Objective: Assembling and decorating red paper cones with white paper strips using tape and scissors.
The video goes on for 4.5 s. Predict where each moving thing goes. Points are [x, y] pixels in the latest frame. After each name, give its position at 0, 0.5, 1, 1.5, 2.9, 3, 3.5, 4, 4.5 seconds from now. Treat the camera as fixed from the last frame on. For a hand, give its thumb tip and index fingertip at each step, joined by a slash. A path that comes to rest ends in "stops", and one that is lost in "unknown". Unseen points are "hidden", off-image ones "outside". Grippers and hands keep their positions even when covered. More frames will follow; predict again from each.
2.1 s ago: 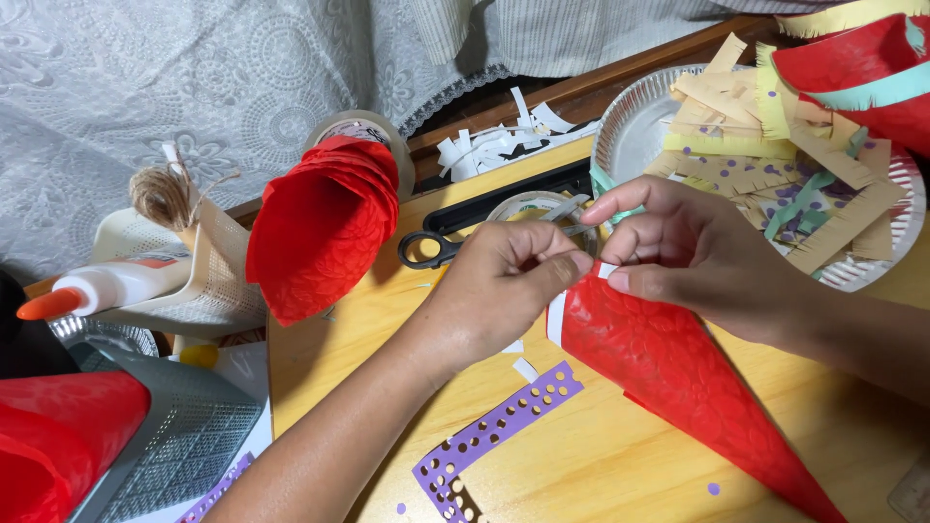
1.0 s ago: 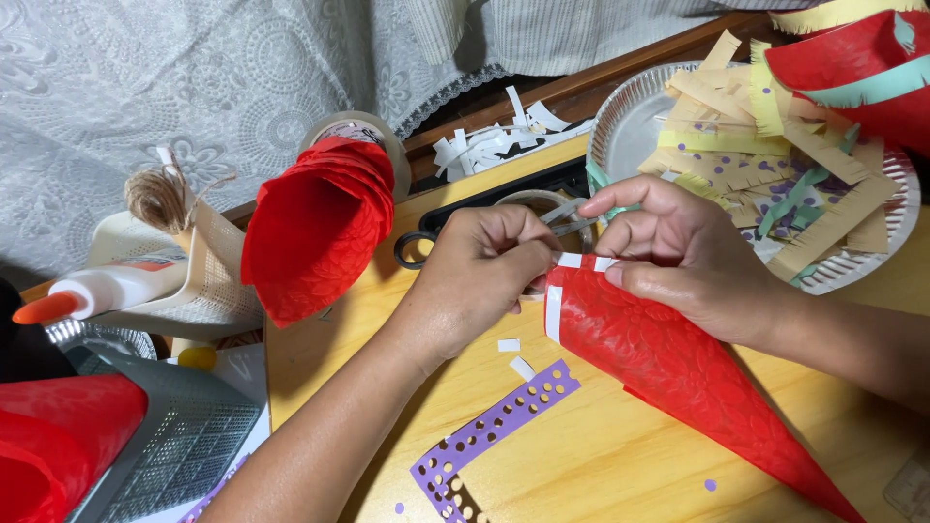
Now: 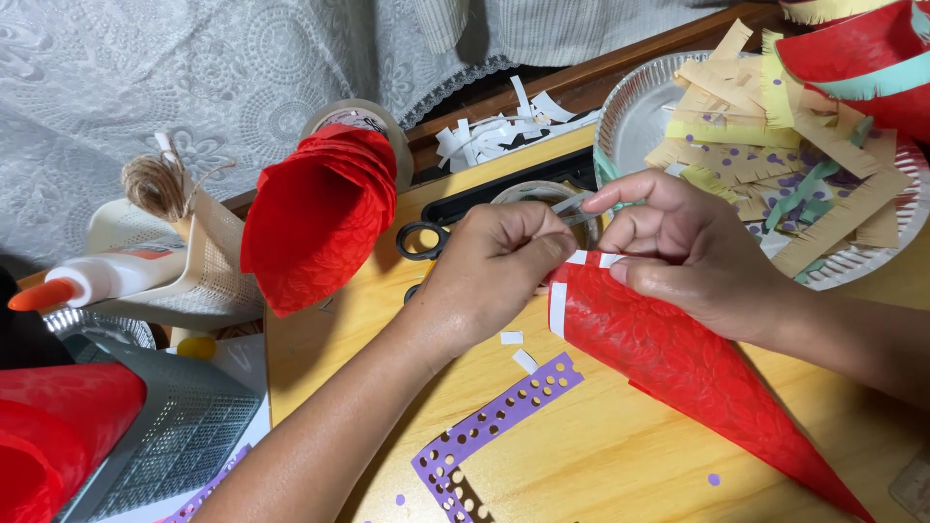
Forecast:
red paper cone with white tape strips: [680, 366] [680, 367] [676, 363] [669, 340] [612, 157] [615, 150] [615, 135] [587, 133] [624, 69]
small white tape backing piece: [610, 260] [608, 264] [611, 256] [626, 234] [657, 213] [662, 188] [720, 169] [607, 141] [649, 137]
left hand: [568, 241]/[563, 267] [573, 251]/[565, 273] [558, 243]/[565, 259] [538, 179]/[563, 208] [578, 215]/[587, 187] [575, 220]/[588, 192] [560, 227]/[580, 200] [605, 244]/[578, 149] [610, 244]/[604, 145]
right hand: [615, 271]/[589, 217] [610, 273]/[587, 221] [617, 263]/[593, 214] [627, 254]/[613, 250] [681, 193]/[624, 161] [698, 168]/[606, 175] [616, 253]/[584, 200] [603, 273]/[573, 185] [712, 162]/[680, 139]

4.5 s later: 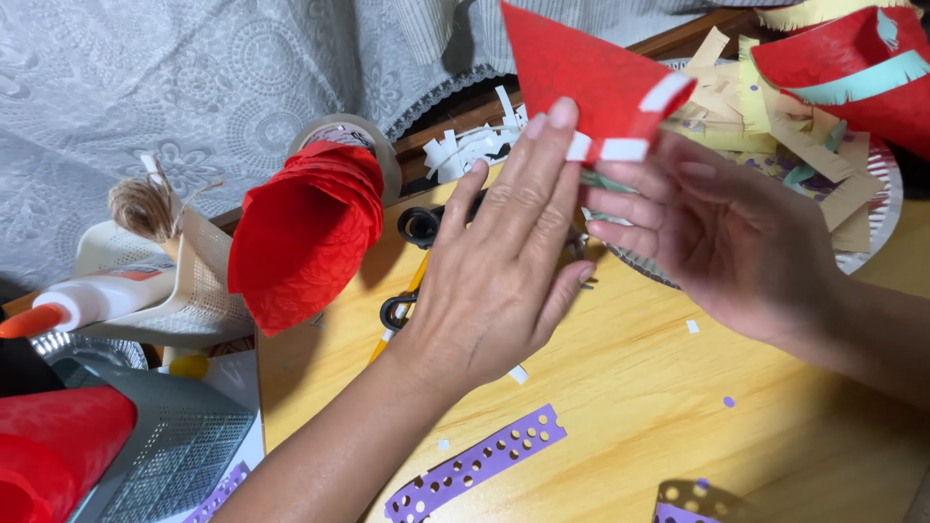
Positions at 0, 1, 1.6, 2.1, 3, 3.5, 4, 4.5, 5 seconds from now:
red paper cone with white tape strips: [596, 84] [580, 133] [571, 160] [577, 183] [558, 176] [557, 176] [559, 174] [558, 177] [568, 151]
small white tape backing piece: [623, 150] [661, 173] [647, 166] [630, 181] [595, 251] [592, 261] [586, 266] [573, 260] [594, 292]
left hand: [590, 255]/[578, 159] [548, 228]/[599, 161] [551, 224]/[588, 163] [551, 258]/[538, 253] [580, 267]/[585, 267] [585, 269]/[592, 272] [577, 278]/[586, 283] [559, 269]/[565, 278] [580, 299]/[568, 314]
right hand: [686, 173]/[653, 151] [695, 154]/[704, 168] [686, 159]/[676, 165] [655, 181]/[654, 187] [611, 253]/[618, 259] [603, 261]/[612, 265] [593, 265]/[604, 273] [600, 262]/[608, 268] [653, 184]/[652, 181]

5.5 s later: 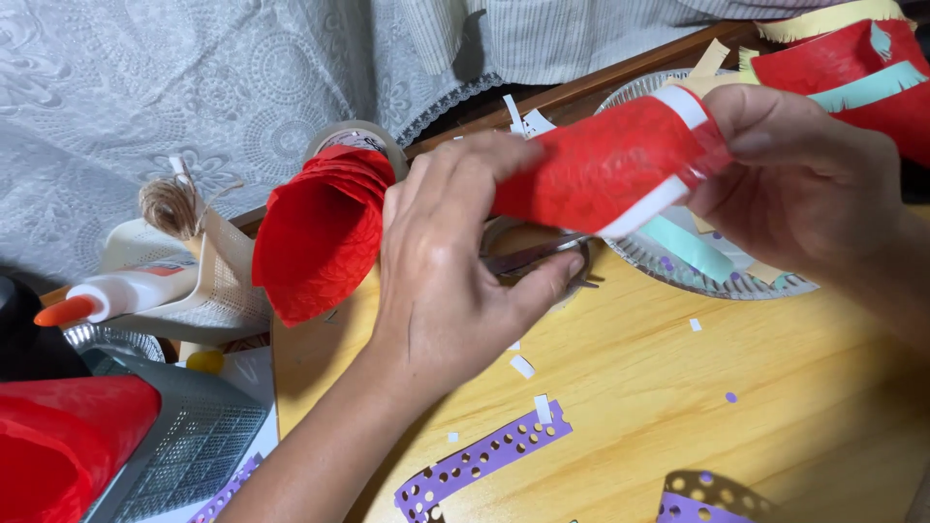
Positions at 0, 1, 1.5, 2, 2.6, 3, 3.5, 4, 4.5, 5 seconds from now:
red paper cone with white tape strips: [603, 171] [651, 281] [651, 293] [613, 290] [586, 278] [606, 194] [599, 183] [598, 153] [600, 152] [614, 145]
left hand: [574, 261]/[540, 156] [597, 269]/[555, 174] [565, 270]/[555, 251] [539, 249]/[539, 235] [520, 222]/[509, 178] [505, 184]/[529, 171] [536, 270]/[538, 164] [567, 255]/[544, 163] [576, 274]/[536, 150] [569, 267]/[549, 183]
right hand: [741, 147]/[704, 162] [680, 161]/[656, 167] [666, 166]/[663, 184] [656, 184]/[641, 185] [649, 188]/[602, 156] [679, 144]/[657, 122] [702, 115]/[638, 80] [697, 149]/[750, 84] [698, 179]/[749, 67] [684, 203]/[672, 168]

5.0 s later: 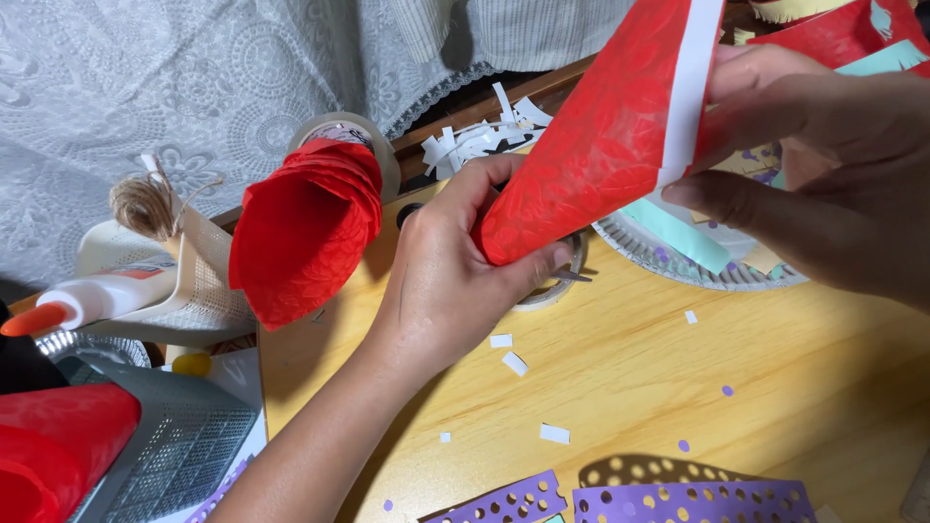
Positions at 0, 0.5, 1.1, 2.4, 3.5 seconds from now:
red paper cone with white tape strips: [607, 131] [619, 106] [672, 13] [595, 47] [787, 60]
left hand: [562, 258]/[541, 172] [547, 220]/[531, 171] [476, 173]/[464, 129] [483, 162]/[480, 123] [548, 200]/[552, 180]
right hand: [681, 191]/[668, 154] [665, 164]/[656, 106] [764, 19]/[782, 26] [612, 88]/[635, 101] [865, 78]/[854, 84]

